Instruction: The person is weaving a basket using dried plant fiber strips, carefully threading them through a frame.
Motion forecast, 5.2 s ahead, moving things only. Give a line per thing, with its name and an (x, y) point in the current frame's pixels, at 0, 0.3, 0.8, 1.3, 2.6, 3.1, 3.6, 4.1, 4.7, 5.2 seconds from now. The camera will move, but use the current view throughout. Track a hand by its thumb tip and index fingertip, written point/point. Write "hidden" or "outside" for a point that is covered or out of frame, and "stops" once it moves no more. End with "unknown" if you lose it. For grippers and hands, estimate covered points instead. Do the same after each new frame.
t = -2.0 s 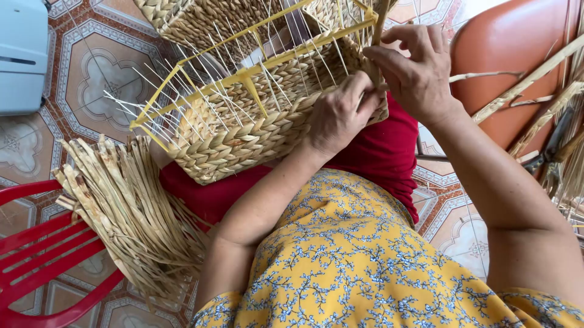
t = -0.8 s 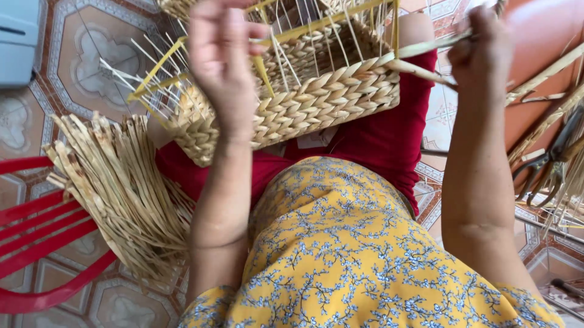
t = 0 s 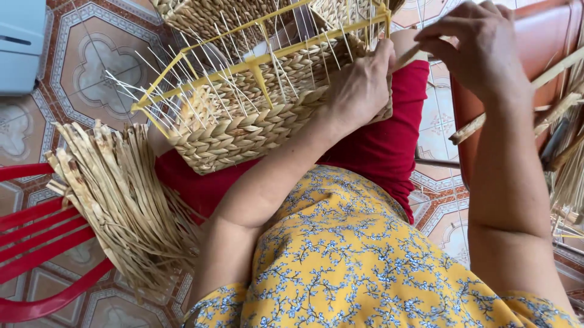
woven basket with yellow frame: (269, 91) (271, 88) (226, 52) (304, 106) (297, 156) (282, 174) (283, 167) (289, 158) stops
left hand: (381, 61)/(385, 62) (399, 45)/(394, 37) outside (206, 139)/(202, 140) (226, 191)/(219, 188) (235, 200)/(225, 193) (241, 197)/(237, 181) (235, 182)/(224, 178) (251, 164)/(248, 163) (213, 179)/(205, 169)
right hand: (423, 43)/(427, 38) (403, 46)/(398, 36) (387, 68)/(385, 46) (403, 102)/(402, 49) (240, 188)/(226, 174) (289, 190)/(283, 178) (299, 210)/(291, 213) (256, 173)/(247, 158) (318, 167)/(301, 142) (342, 167)/(348, 152)

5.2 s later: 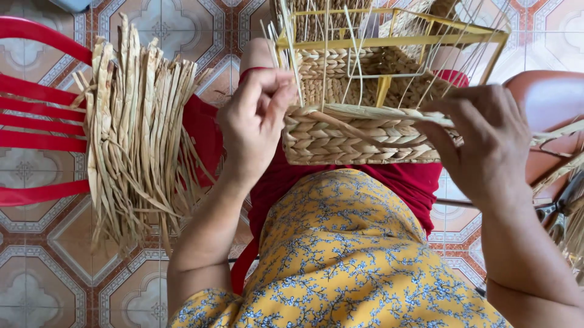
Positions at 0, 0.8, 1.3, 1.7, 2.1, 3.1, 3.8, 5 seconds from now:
woven basket with yellow frame: (379, 96) (384, 96) (380, 96) (380, 94) (377, 95) (375, 98) (376, 99) (392, 85)
left hand: (297, 88)/(292, 78) (340, 107)/(328, 101) (342, 102)/(340, 99) (350, 104)/(350, 100) (331, 96)/(330, 84) (180, 75)/(183, 66) (129, 105)/(129, 103) (331, 115)/(334, 99)
right hand: (411, 128)/(426, 113) (360, 128)/(362, 113) (355, 132)/(352, 117) (393, 122)/(409, 113) (464, 119)/(470, 114) (448, 139)/(450, 123) (432, 134)/(431, 127) (560, 197)/(567, 183)

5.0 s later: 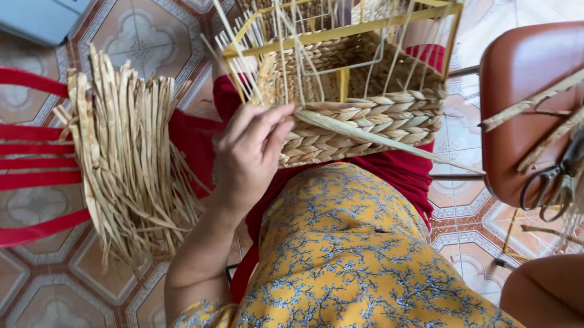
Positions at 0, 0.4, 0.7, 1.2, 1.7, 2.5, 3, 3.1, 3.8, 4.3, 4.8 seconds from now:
woven basket with yellow frame: (347, 82) (337, 85) (337, 82) (336, 83) (336, 82) (339, 90) (336, 88) (338, 87) stops
long dried fiber strip: hidden (464, 117) (452, 109) (450, 112) (448, 116) (354, 140) (374, 111) (371, 109) (485, 134) (379, 43) (403, 172)
left hand: (292, 124)/(291, 107) (298, 118)/(294, 113) (293, 127)/(290, 123) (289, 120)/(288, 118) (304, 109)/(308, 99) (312, 106)/(308, 100) (325, 102)/(325, 100) (320, 98)/(321, 100) (344, 126)/(338, 110) (341, 141)/(330, 127) (337, 103)/(331, 102)
right hand: (541, 173)/(546, 157) (341, 118)/(345, 108) (319, 113)/(321, 94) (302, 119)/(312, 104) (344, 152)/(349, 139) (354, 109)/(357, 105) (379, 114)/(400, 107) (381, 111)/(395, 103) (359, 128)/(366, 111) (339, 119)/(337, 103) (358, 93)/(356, 81)

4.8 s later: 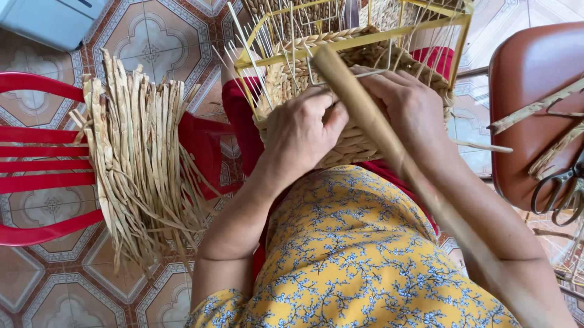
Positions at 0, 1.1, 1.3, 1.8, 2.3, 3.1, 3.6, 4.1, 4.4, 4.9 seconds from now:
woven basket with yellow frame: (347, 87) (355, 85) (351, 79) (353, 85) (353, 85) (360, 89) (367, 82) (361, 91) (356, 90) (349, 93)
long dried fiber strip: (411, 173) (300, 141) (313, 131) (306, 93) (418, 74) (445, 58) (464, 71) (473, 69) (481, 98) (484, 117)
left hand: (345, 105)/(338, 104) (324, 109)/(319, 100) (333, 117)/(318, 97) (329, 110)/(331, 93) (329, 102)/(328, 92) (303, 145)/(306, 122) (243, 156)/(243, 145) (236, 155)/(237, 142) (316, 167)/(328, 143) (336, 158)/(350, 136)
right hand: (366, 95)/(364, 83) (383, 71)/(383, 65) (389, 62)/(383, 52) (421, 62)/(412, 54) (477, 91)/(468, 95) (512, 78)/(480, 79) (519, 85)/(499, 94) (523, 81)/(502, 96) (531, 103)/(516, 104) (484, 156)/(457, 149)

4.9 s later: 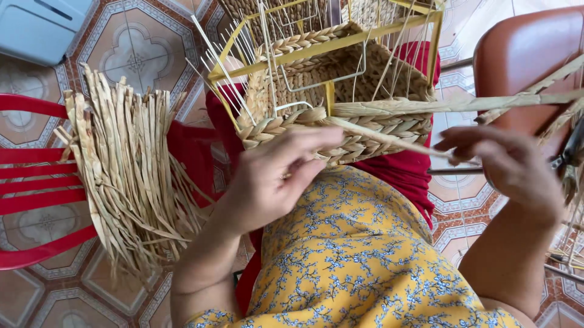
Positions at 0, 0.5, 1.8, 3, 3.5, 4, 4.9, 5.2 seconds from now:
long dried fiber strip: (474, 104) (437, 125) (400, 142) (417, 54) (446, 90) (429, 100) (409, 126) (399, 128)
left hand: (321, 158)/(332, 136) (344, 107)/(345, 102) (354, 98)/(359, 89) (360, 96)/(354, 93) (373, 98)/(374, 94) (343, 102)/(337, 93) (383, 96)/(375, 92) (381, 112)/(375, 103)
right hand: (476, 144)/(449, 138) (496, 106)/(484, 110) (406, 98)/(420, 70) (391, 88)/(391, 80) (423, 93)/(436, 71) (443, 107)/(460, 99) (434, 100)/(431, 95) (383, 97)/(393, 83)

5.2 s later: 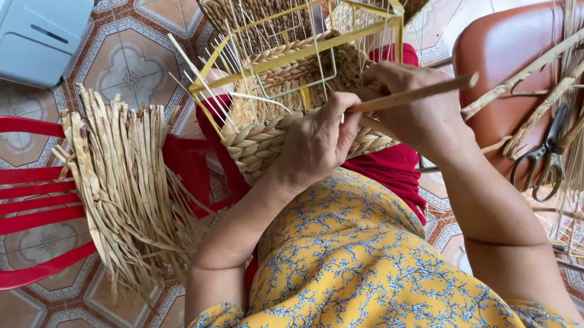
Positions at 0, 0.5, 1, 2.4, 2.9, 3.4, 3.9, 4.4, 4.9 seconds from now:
woven basket with yellow frame: (306, 96) (302, 94) (310, 96) hidden hidden (309, 116) (304, 109) (306, 110) (299, 109)
long dried fiber strip: (383, 128) (374, 115) (416, 135) (406, 143) stops
long dried fiber strip: hidden hidden hidden hidden hidden (169, 114) (449, 97) (465, 119) (378, 108)
left hand: (359, 114)/(352, 106) (369, 87)/(366, 86) (375, 90)/(376, 84) (88, 183)/(87, 179) (127, 183)/(121, 185) (156, 182)/(159, 174) (314, 173)/(314, 163) (364, 116)/(361, 97) (355, 131)/(353, 125)
right hand: (363, 99)/(372, 86) (376, 106)/(381, 95) (431, 97)/(446, 84) unknown

